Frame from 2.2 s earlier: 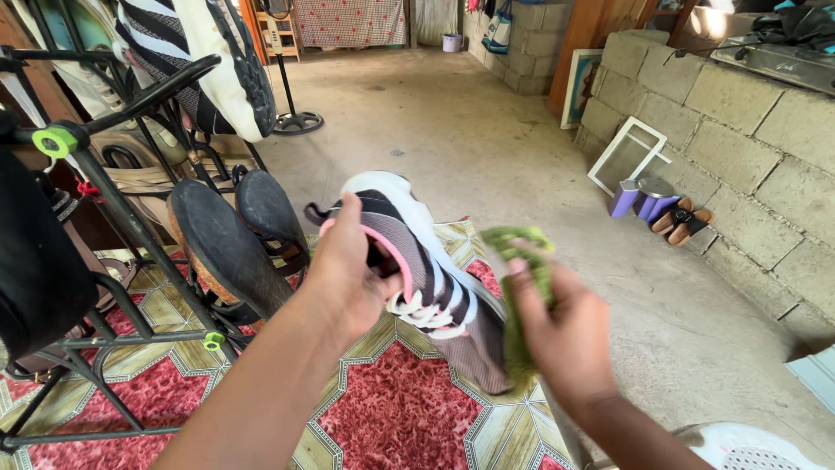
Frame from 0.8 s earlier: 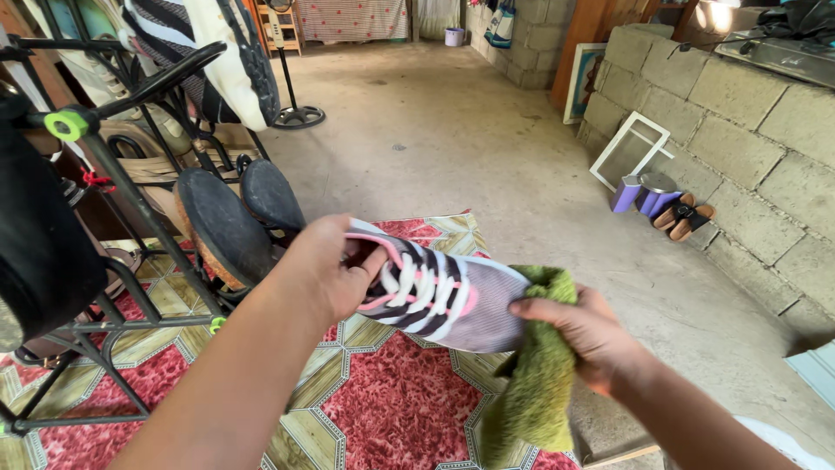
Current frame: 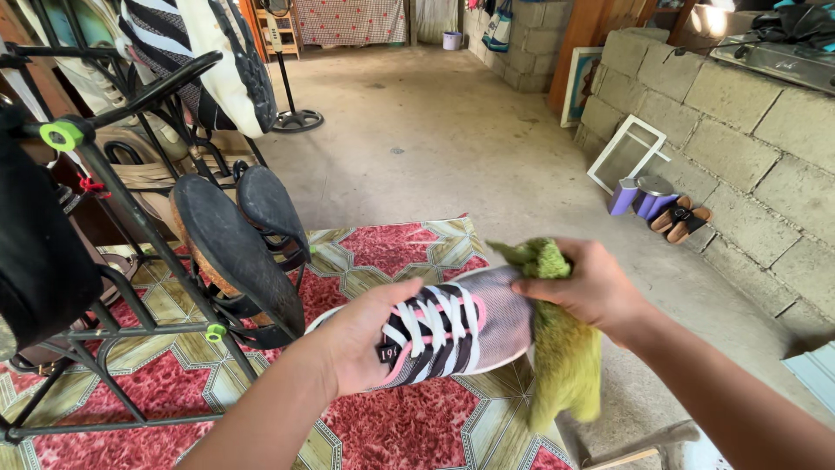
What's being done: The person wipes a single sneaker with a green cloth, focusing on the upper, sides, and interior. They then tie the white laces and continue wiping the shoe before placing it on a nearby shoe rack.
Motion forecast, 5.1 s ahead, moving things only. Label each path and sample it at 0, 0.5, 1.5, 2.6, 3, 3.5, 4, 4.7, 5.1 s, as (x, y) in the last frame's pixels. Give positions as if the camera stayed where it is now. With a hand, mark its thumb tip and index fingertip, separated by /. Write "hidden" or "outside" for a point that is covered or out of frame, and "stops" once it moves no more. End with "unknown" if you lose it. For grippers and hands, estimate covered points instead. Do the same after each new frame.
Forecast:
grey, black and pink sneaker with white laces: (431, 332) (441, 353) (444, 341) (453, 338) (455, 321) (449, 294) (435, 290) (441, 323) (399, 389)
green cloth: (561, 337) (530, 295) (484, 366) (532, 375) (524, 350) (489, 348) (508, 358) (499, 441) outside
left hand: (420, 282)/(443, 304) (417, 264)/(460, 271) (426, 258)/(453, 273) (441, 263)/(465, 292) (431, 263)/(452, 277) (407, 263)/(433, 263) (392, 255)/(421, 251) (396, 280)/(430, 290) (424, 329)/(422, 351)
right hand: (514, 292)/(513, 257) (404, 309)/(412, 235) (428, 296)/(430, 266) (472, 256)/(495, 278) (521, 224)/(535, 229) (516, 255)/(521, 278) (504, 235)/(532, 250) (503, 359)/(509, 365) (532, 352)/(534, 348)

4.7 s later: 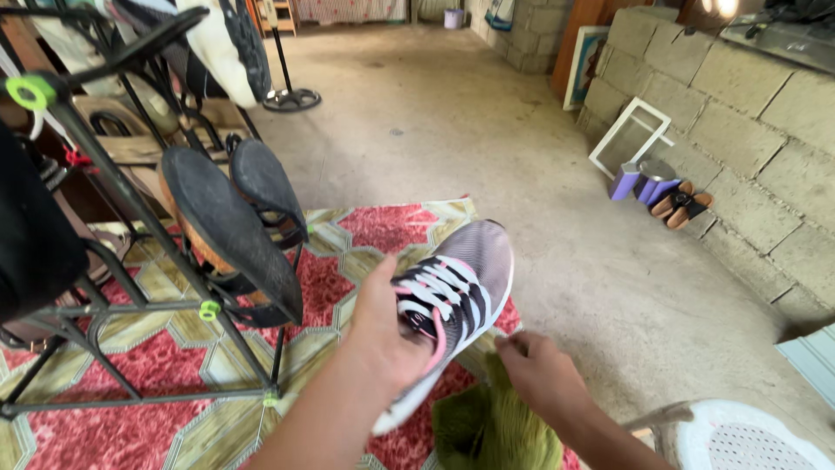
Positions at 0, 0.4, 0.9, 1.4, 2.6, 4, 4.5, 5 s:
grey, black and pink sneaker with white laces: (441, 303) (397, 368) (376, 407) (376, 423) (381, 425) (387, 438) stops
green cloth: (498, 420) (493, 455) stops
left hand: (395, 259)/(431, 270) (424, 309)/(421, 331) (399, 419)/(385, 391) (398, 417)/(395, 384) (372, 402)/(379, 353) (391, 401)/(392, 369) (374, 352)/(374, 354) (409, 343)/(389, 358)
right hand: (501, 340)/(507, 346) (531, 334)/(532, 329) (435, 381)/(420, 326) (418, 382)/(416, 356) (443, 291)/(436, 287) (410, 379)/(411, 371) (425, 386)/(421, 361) (433, 388)/(428, 369)

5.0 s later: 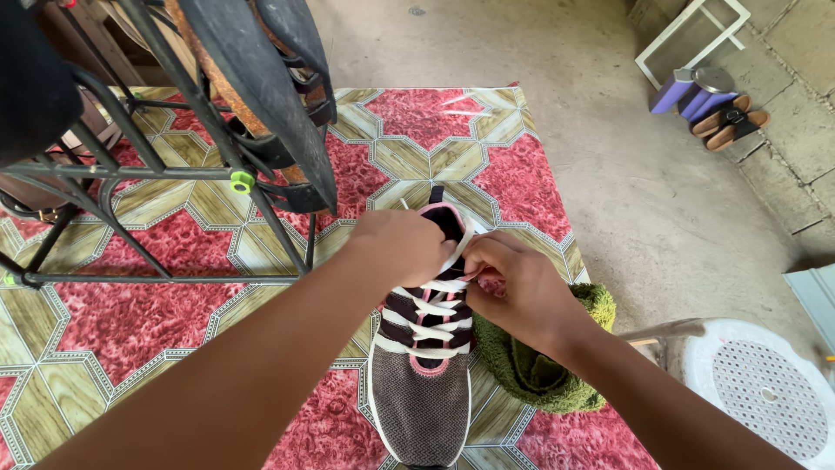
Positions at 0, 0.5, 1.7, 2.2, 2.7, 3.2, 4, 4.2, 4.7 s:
grey, black and pink sneaker with white laces: (424, 333) (428, 330) (420, 331) (424, 333) (440, 323) (446, 329) (443, 319) (444, 315) (437, 320)
left hand: (448, 243)/(422, 258) (457, 239)/(431, 269) (416, 272)/(422, 244) (411, 278)/(400, 276) (420, 249)/(418, 246) (422, 227)/(424, 245) (455, 194)/(466, 194) (439, 207)/(427, 199) (416, 250)/(401, 240)
right hand: (475, 291)/(472, 271) (474, 290)/(474, 270) (438, 258)/(440, 247) (437, 265)/(436, 242) (459, 256)/(460, 226) (469, 254)/(473, 242) (495, 266)/(477, 242) (496, 259)/(499, 246) (514, 245)/(504, 232)

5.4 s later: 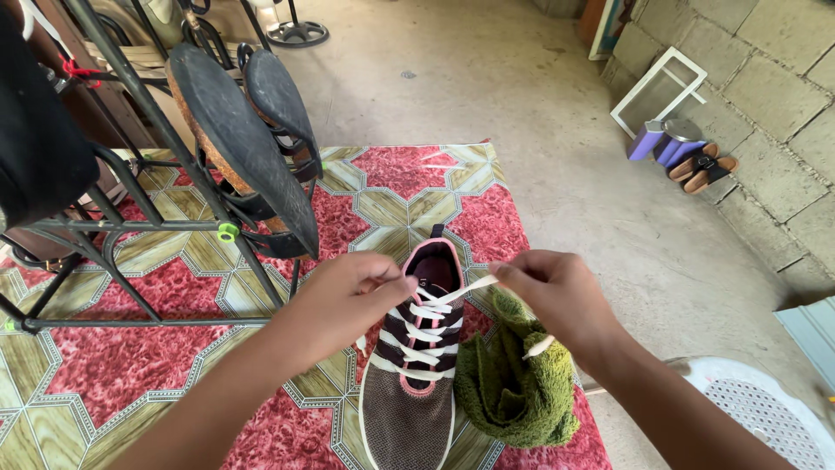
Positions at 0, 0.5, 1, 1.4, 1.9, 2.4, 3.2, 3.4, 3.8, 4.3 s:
left hand: (411, 288)/(395, 312) (437, 286)/(431, 257) (433, 266)/(430, 280) (374, 211)/(388, 227) (486, 300)/(480, 286) (454, 231)/(448, 254) (461, 267)/(462, 265) (457, 264)/(457, 264) (445, 251)/(446, 246) (450, 241)/(452, 241)
right hand: (498, 272)/(498, 288) (460, 263)/(458, 278) (498, 248)/(489, 268) (542, 237)/(540, 253) (463, 237)/(447, 248) (475, 260)/(469, 244) (447, 272)/(450, 256) (465, 278)/(466, 257) (446, 281)/(454, 281) (459, 260)/(450, 252)

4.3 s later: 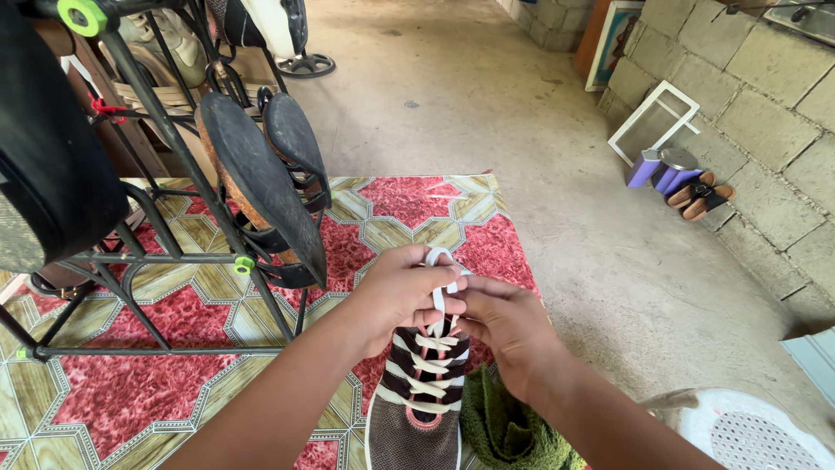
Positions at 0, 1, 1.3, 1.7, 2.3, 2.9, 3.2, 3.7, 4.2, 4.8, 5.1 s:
left hand: (452, 271)/(454, 270) (453, 282)/(450, 263) (429, 276)/(428, 272) (388, 300)/(392, 297) (340, 331)/(337, 308) (437, 350)/(406, 336) (418, 345)/(409, 345) (380, 339)/(376, 344) (443, 291)/(444, 302) (442, 309)/(448, 314) (454, 305)/(460, 330)
right hand: (460, 289)/(452, 281) (467, 278)/(470, 281) (495, 296)/(497, 292) (518, 269)/(519, 258) (522, 323)/(541, 289) (461, 332)/(471, 312) (469, 334)/(470, 327) (483, 329)/(496, 342) (460, 290)/(451, 318) (455, 315)/(444, 305) (455, 319)/(447, 313)

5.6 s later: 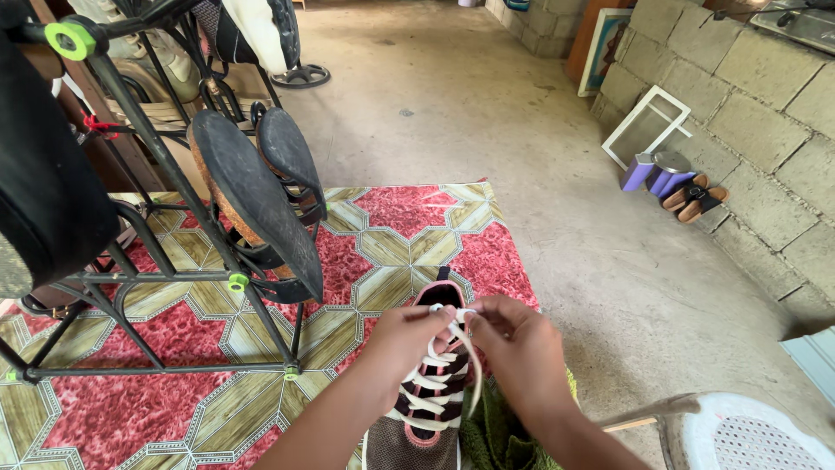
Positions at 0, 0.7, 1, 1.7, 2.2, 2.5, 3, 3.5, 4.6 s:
left hand: (451, 309)/(449, 338) (452, 325)/(456, 334) (445, 325)/(446, 314) (450, 325)/(450, 308) (442, 330)/(448, 342) (409, 355)/(409, 372) (431, 349)/(424, 350) (427, 356)/(430, 348) (409, 342)/(415, 331)
right hand: (475, 322)/(471, 319) (440, 345)/(450, 317) (443, 339)/(443, 303) (457, 318)/(452, 325) (480, 316)/(472, 324) (509, 330)/(504, 339) (473, 330)/(475, 336) (449, 330)/(453, 329) (501, 326)/(488, 332)

